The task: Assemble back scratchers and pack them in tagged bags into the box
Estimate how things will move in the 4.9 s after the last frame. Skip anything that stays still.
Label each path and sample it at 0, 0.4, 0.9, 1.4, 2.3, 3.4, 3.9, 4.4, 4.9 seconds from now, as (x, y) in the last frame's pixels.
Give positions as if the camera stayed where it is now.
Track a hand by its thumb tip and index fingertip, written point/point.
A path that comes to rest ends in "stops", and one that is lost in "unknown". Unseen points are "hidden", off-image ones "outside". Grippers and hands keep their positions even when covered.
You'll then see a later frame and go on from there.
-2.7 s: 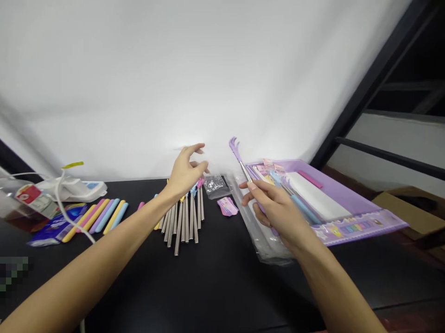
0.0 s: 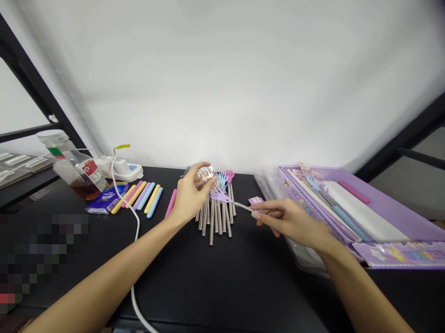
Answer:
purple back scratcher: (253, 211) (254, 203) (254, 210) (254, 202) (227, 194) (218, 177) (222, 180) (227, 181) (228, 183)
clear plastic bag: (203, 174) (205, 174) (206, 172) (206, 176) (204, 176) (214, 171) (217, 171) (223, 168) (223, 173)
left hand: (218, 178)/(212, 166) (219, 179)/(213, 166) (221, 180)/(214, 166) (220, 181)/(216, 169) (215, 172)/(209, 160) (239, 196)/(240, 190) (242, 203)/(236, 191) (245, 217)/(247, 192) (239, 211)/(242, 181)
right hand: (252, 213)/(246, 211) (254, 208)/(250, 204) (255, 212)/(248, 212) (256, 206)/(251, 203) (252, 227)/(242, 206) (245, 212)/(252, 210) (247, 216)/(248, 216) (237, 222)/(242, 206) (239, 221)/(251, 225)

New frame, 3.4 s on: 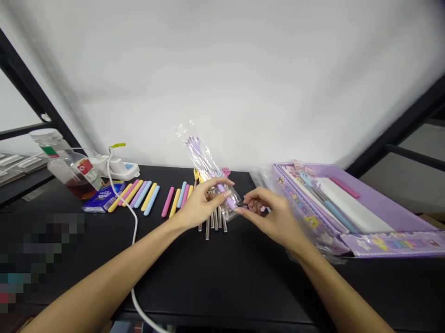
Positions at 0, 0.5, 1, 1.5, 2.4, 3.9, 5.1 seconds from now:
purple back scratcher: (213, 174) (217, 177) (222, 178) (223, 180) (233, 239) (233, 260) (233, 263)
clear plastic bag: (209, 168) (212, 168) (218, 165) (218, 170) (235, 241) (233, 249) (232, 253)
pink and purple paper tag: (249, 198) (249, 198) (249, 198) (249, 198) (249, 198) (249, 198) (242, 180)
left hand: (233, 192)/(235, 186) (236, 199)/(230, 188) (239, 212)/(241, 188) (233, 207)/(236, 178) (229, 193)/(215, 181) (237, 213)/(228, 165) (239, 213)/(234, 171)
right hand: (239, 208)/(246, 206) (241, 211)/(242, 211) (231, 217)/(236, 202) (233, 216)/(245, 220) (253, 204)/(258, 198) (249, 177)/(241, 176) (242, 183)/(244, 172)

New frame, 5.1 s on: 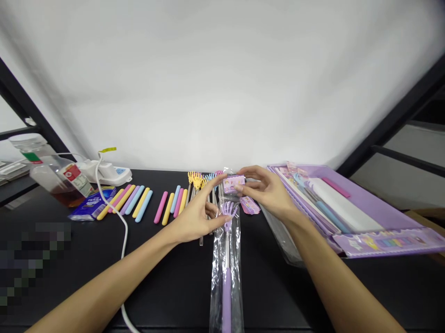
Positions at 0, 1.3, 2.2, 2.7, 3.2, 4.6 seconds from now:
purple back scratcher: (227, 270) (230, 272) (232, 258) (319, 197) (314, 206) (302, 204)
clear plastic bag: (227, 259) (229, 261) (232, 255) (312, 190) (313, 204) (300, 201)
pink and purple paper tag: (234, 184) (229, 191) (227, 180) (263, 142) (288, 167) (281, 166)
left hand: (233, 217)/(227, 175) (231, 220)/(225, 173) (232, 204)/(215, 159) (270, 152)/(239, 130) (298, 190)/(304, 183) (218, 205)/(217, 205)
right hand: (236, 187)/(238, 175) (233, 187)/(229, 184) (234, 180)/(239, 169) (289, 184)/(290, 180) (305, 197)/(305, 197) (225, 203)/(228, 193)

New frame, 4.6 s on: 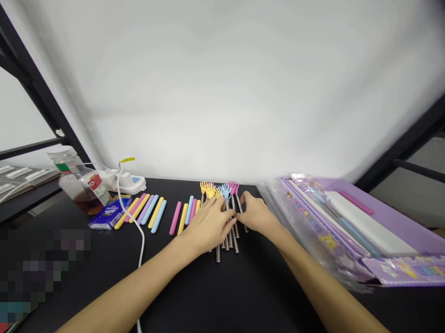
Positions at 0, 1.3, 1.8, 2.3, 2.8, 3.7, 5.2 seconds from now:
telescopic rod with pink claw: (239, 203) (240, 191) (263, 195) (272, 197) (270, 196) (254, 193) (248, 197)
pink handle grip: (175, 218) hidden (224, 198) (227, 201) (224, 203) (217, 202) (216, 206)
left hand: (234, 218)/(232, 217) (184, 191)/(192, 180) (222, 201)/(231, 193) (227, 202)/(230, 196) (227, 205)/(227, 200) (226, 202)/(223, 197) (232, 207)/(230, 200)
right hand: (239, 215)/(241, 205) (238, 205)/(236, 192) (274, 174)/(263, 196) (270, 175)/(259, 197) (262, 181)/(269, 203) (258, 181)/(261, 193) (249, 191)/(250, 198)

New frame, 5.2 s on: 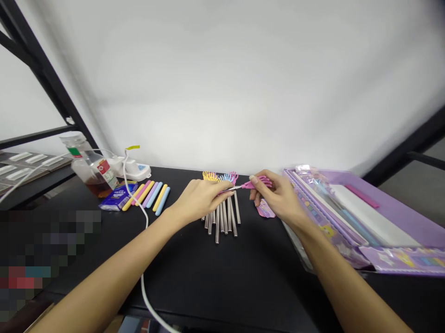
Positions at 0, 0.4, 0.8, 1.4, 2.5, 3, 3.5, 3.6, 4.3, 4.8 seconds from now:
telescopic rod with pink claw: (248, 185) (242, 190) (265, 174) (286, 175) (268, 176) (251, 176) (241, 183) (246, 177) (280, 174) (235, 183)
pink handle grip: (216, 192) (199, 193) (188, 180) (174, 177) (169, 170) (177, 176) (194, 185) (187, 178) (157, 167) (161, 186)
left hand: (231, 194)/(230, 188) (230, 193)/(224, 193) (211, 181)/(211, 179) (201, 177)/(201, 178) (210, 171)/(215, 169) (200, 176)/(201, 180) (226, 186)/(229, 179) (213, 179)/(216, 176) (190, 169)/(194, 172) (216, 178)/(224, 176)
right hand: (248, 178)/(250, 185) (231, 193)/(234, 190) (277, 161)/(278, 171) (337, 164)/(325, 172) (307, 169)/(297, 172) (280, 163)/(279, 177) (244, 172)/(245, 187) (267, 162)/(270, 179) (396, 173)/(375, 182) (268, 166)/(263, 185)

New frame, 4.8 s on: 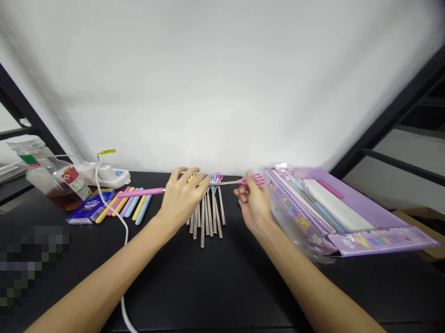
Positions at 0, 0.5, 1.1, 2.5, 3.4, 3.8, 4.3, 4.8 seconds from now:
telescopic rod with pink claw: (219, 184) (244, 180) (223, 180) (217, 164) (216, 162) (218, 177) (223, 199) (224, 197)
pink handle grip: (141, 192) (193, 181) (194, 191) (211, 206) (240, 196) (246, 194) (253, 203) (254, 201)
clear plastic bag: hidden hidden (272, 204) (258, 179) (201, 184) (194, 183) (193, 182) (191, 182)
left hand: (200, 180)/(208, 178) (194, 181)/(189, 184) (206, 190)/(204, 186) (219, 180)/(220, 196) (205, 181)/(196, 171) (198, 178)/(192, 164) (200, 180)/(194, 170) (199, 180)/(195, 170)
right hand: (250, 167)/(246, 184) (262, 165)/(258, 184) (259, 175)/(263, 173) (252, 177)/(247, 174) (229, 182)/(226, 185) (234, 193)/(235, 192) (242, 205)/(242, 206) (243, 201)/(244, 204)

